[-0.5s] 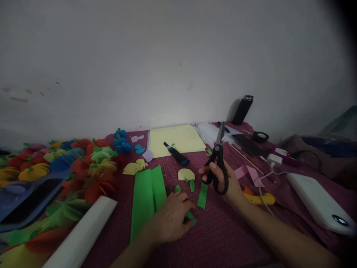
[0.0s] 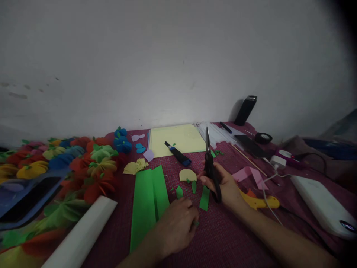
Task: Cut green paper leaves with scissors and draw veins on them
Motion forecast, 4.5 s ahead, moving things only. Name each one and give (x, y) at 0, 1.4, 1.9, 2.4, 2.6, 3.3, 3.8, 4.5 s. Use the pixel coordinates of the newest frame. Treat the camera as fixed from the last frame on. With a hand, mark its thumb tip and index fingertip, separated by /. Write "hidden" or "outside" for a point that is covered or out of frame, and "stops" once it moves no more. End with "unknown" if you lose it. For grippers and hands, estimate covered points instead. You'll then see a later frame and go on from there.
black-handled scissors: (210, 164) (199, 179) (219, 163) (205, 172) (199, 182) (190, 210) (192, 218) (192, 218)
small green paper strip: (196, 223) (190, 199) (196, 179) (172, 176) (159, 169) (165, 176) (181, 185) (192, 189)
left hand: (194, 223)/(197, 225) (194, 203)/(194, 190) (179, 177)/(178, 179) (176, 177)/(174, 180) (154, 170)/(159, 170) (168, 175)/(162, 170) (183, 182)/(183, 182) (188, 188)/(187, 188)
right hand: (200, 178)/(203, 166) (195, 200)/(194, 182) (203, 179)/(208, 165) (199, 186)/(199, 174) (205, 193)/(199, 183) (209, 221)/(201, 215) (202, 208)/(203, 213) (196, 189)/(199, 190)

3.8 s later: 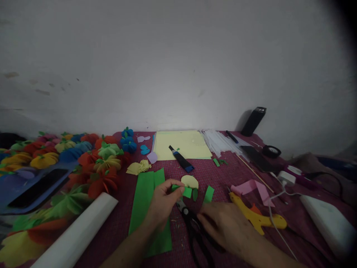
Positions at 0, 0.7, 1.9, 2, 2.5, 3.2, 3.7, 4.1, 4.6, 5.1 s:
small green paper strip: (182, 191) (194, 195) (192, 196) (192, 196) (191, 192) (191, 194) (192, 192) (192, 191) (196, 195) (195, 195)
left hand: (185, 188)/(184, 187) (189, 195)/(188, 194) (189, 196)/(190, 195) (188, 196)/(189, 195) (194, 198)/(194, 189) (193, 193)/(191, 198) (196, 198)/(195, 196) (192, 197)/(190, 187) (190, 198)/(193, 198) (192, 199)/(193, 200)
right hand: (201, 217)/(203, 223) (197, 196)/(200, 198) (200, 199)/(197, 200) (200, 200)/(197, 200) (203, 202)/(199, 191) (195, 200)/(196, 206) (196, 199)/(197, 202) (196, 199)/(197, 202) (198, 202)/(196, 196) (200, 200)/(199, 202)

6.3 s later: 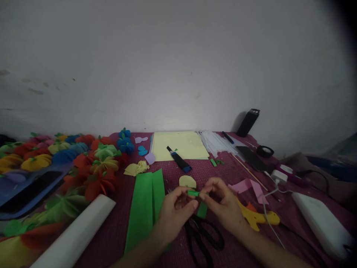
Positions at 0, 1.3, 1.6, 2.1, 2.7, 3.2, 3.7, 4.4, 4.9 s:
black-handled scissors: (193, 225) (193, 225) (193, 225) (193, 225) (189, 219) (192, 220) (193, 215) (196, 205) (194, 204)
small green paper strip: (193, 194) (191, 197) (192, 189) (188, 192) (168, 177) (171, 178) (170, 179) (170, 185) (173, 188)
left hand: (195, 199)/(194, 194) (185, 191)/(185, 199) (191, 193)/(188, 194) (192, 192)/(189, 199) (172, 177)/(168, 181) (172, 177)/(171, 183) (169, 177)/(168, 175) (170, 176)/(168, 179) (173, 179)/(170, 182)
right hand: (201, 194)/(206, 190) (194, 200)/(198, 207) (195, 194)/(199, 203) (192, 199)/(197, 208) (203, 243)/(193, 218) (211, 240)/(195, 220) unknown

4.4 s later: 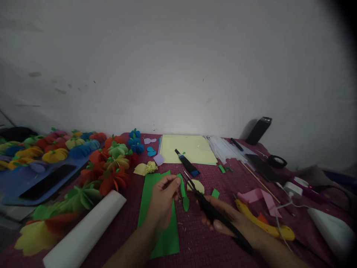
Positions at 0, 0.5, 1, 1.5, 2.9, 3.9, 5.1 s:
black-handled scissors: (209, 208) (206, 207) (206, 206) (209, 206) (215, 203) (214, 196) (216, 195)
small green paper strip: (182, 186) (185, 190) (185, 190) (184, 191) (186, 195) (201, 198) (199, 200)
left hand: (182, 178)/(180, 180) (185, 181)/(182, 184) (185, 181)/(182, 184) (185, 182)/(182, 187) (188, 185)/(185, 189) (200, 195)/(198, 199) (205, 206)/(204, 210)
right hand: (214, 225)/(199, 204) (210, 222)/(197, 207) (210, 222)/(196, 210) (211, 221)/(199, 209) (219, 221)/(207, 208) (203, 211)/(206, 192) (207, 210)/(208, 191)

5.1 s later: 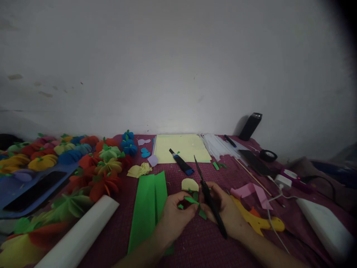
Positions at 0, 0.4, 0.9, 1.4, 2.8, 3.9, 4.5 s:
black-handled scissors: (207, 194) (199, 197) (194, 207) (195, 207) stops
small green paper strip: (191, 199) (174, 183) stops
left hand: (197, 205)/(197, 209) (180, 183)/(177, 189) (178, 183)/(175, 185) (178, 182)/(176, 184) (177, 181)/(176, 186) (178, 180)/(177, 187) (179, 183)/(177, 190)
right hand: (200, 209)/(200, 190) (199, 215)/(192, 200) (194, 227)/(188, 216) (193, 225)/(188, 213) (194, 225)/(189, 211) (196, 226)/(189, 211) (197, 224)/(190, 211)

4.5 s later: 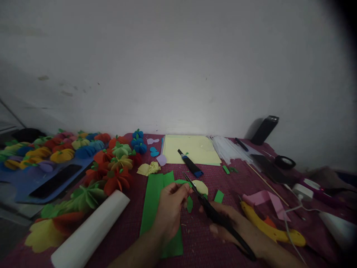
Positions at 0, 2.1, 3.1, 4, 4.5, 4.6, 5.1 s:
black-handled scissors: (209, 208) (217, 210) (223, 190) (221, 208) (220, 191) stops
small green paper strip: (183, 183) (185, 185) (206, 202) (202, 203) (208, 203) (209, 203) (211, 207)
left hand: (191, 184)/(189, 191) (189, 187)/(188, 189) (209, 204)/(210, 208) (206, 208)/(209, 216) (207, 209)/(206, 194) (206, 209)/(208, 198) (212, 212)/(211, 203)
right hand: (209, 227)/(200, 213) (219, 228)/(218, 226) (214, 206)/(212, 192) (212, 214)/(211, 193) (212, 208)/(210, 192) (213, 209)/(210, 192) (214, 209)/(207, 195)

